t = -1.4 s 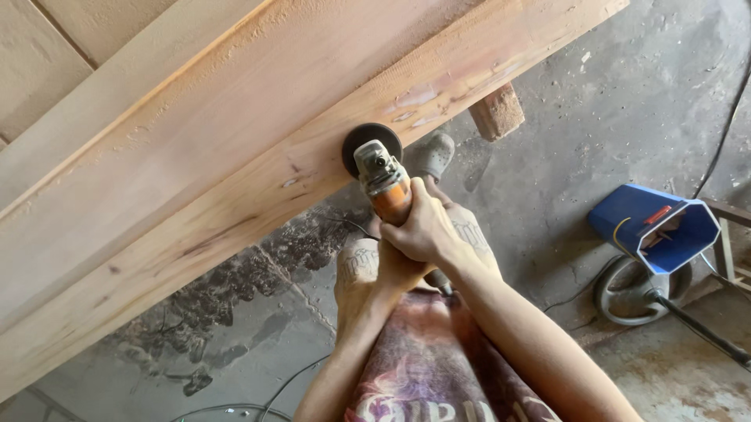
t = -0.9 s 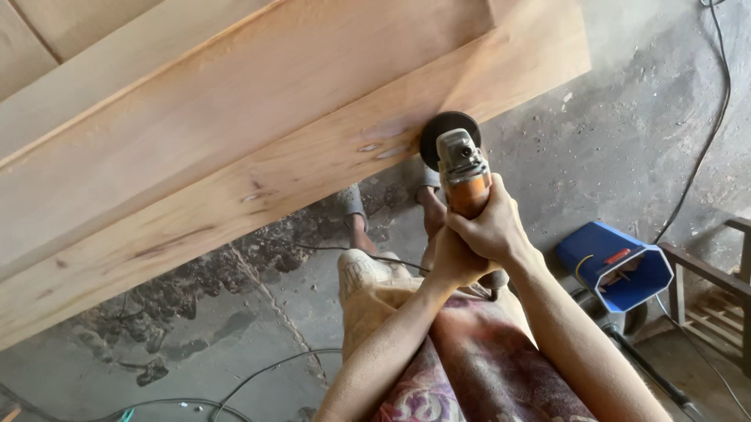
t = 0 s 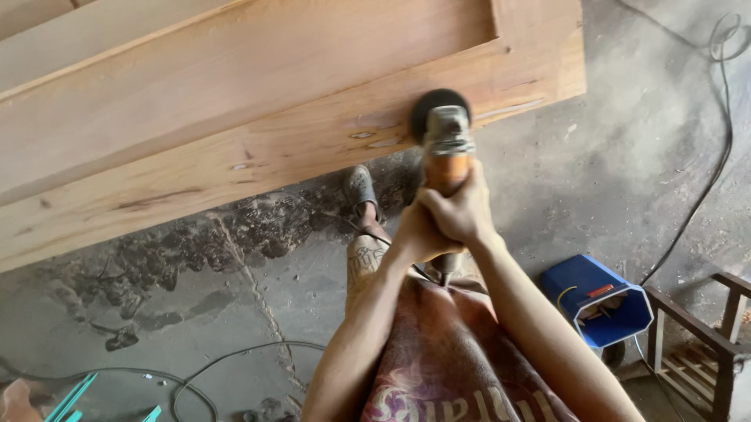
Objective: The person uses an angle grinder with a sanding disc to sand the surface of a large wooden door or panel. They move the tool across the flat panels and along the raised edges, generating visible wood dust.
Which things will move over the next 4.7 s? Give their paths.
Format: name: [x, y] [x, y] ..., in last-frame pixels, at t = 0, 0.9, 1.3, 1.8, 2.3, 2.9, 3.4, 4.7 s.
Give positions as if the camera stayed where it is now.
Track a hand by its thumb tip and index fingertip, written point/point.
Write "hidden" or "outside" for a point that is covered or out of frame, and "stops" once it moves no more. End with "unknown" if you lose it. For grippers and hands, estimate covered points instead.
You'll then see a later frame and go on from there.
orange angle grinder with black sanding disc: [448, 152] [413, 162] [490, 151] [607, 119] [375, 147] [426, 129] [548, 105] [399, 135]
left hand: [468, 244]/[457, 202] [449, 248]/[424, 195] [515, 247]/[482, 177] [570, 221]/[559, 164] [423, 230]/[399, 180] [457, 223]/[440, 167] [557, 208]/[533, 139] [452, 215]/[433, 169]
right hand: [427, 191]/[459, 160] [400, 204]/[427, 189] [474, 186]/[497, 171] [569, 145]/[579, 144] [367, 186]/[392, 162] [408, 163]/[438, 150] [523, 138]/[548, 131] [393, 166]/[415, 142]

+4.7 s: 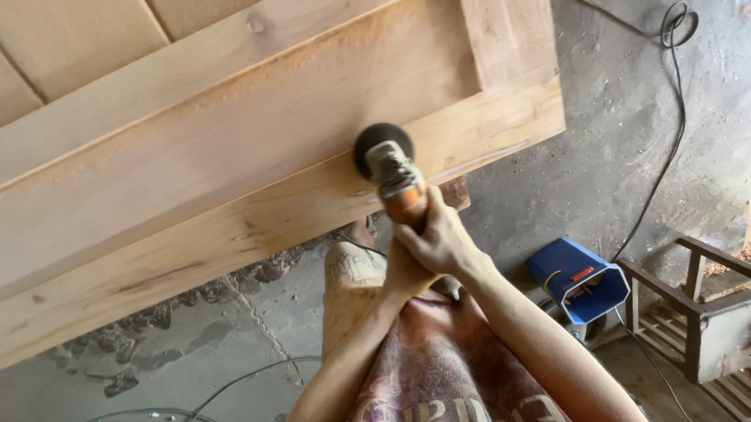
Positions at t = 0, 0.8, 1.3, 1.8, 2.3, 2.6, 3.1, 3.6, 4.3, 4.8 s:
orange angle grinder with black sanding disc: [400, 189] [571, 122] [551, 123] [525, 132] [542, 121] [558, 105] [508, 152] [573, 157] [382, 241] [398, 237]
left hand: [459, 259]/[434, 215] [577, 197]/[559, 163] [571, 189]/[555, 158] unknown
right hand: [400, 226]/[418, 197] [562, 155]/[578, 133] [555, 151]/[573, 130] [527, 168]/[541, 144] [528, 159]/[545, 139] [544, 146]/[562, 124] [502, 190]/[518, 163] [553, 189]/[574, 170] [376, 279]/[398, 249] [404, 280]/[422, 245]

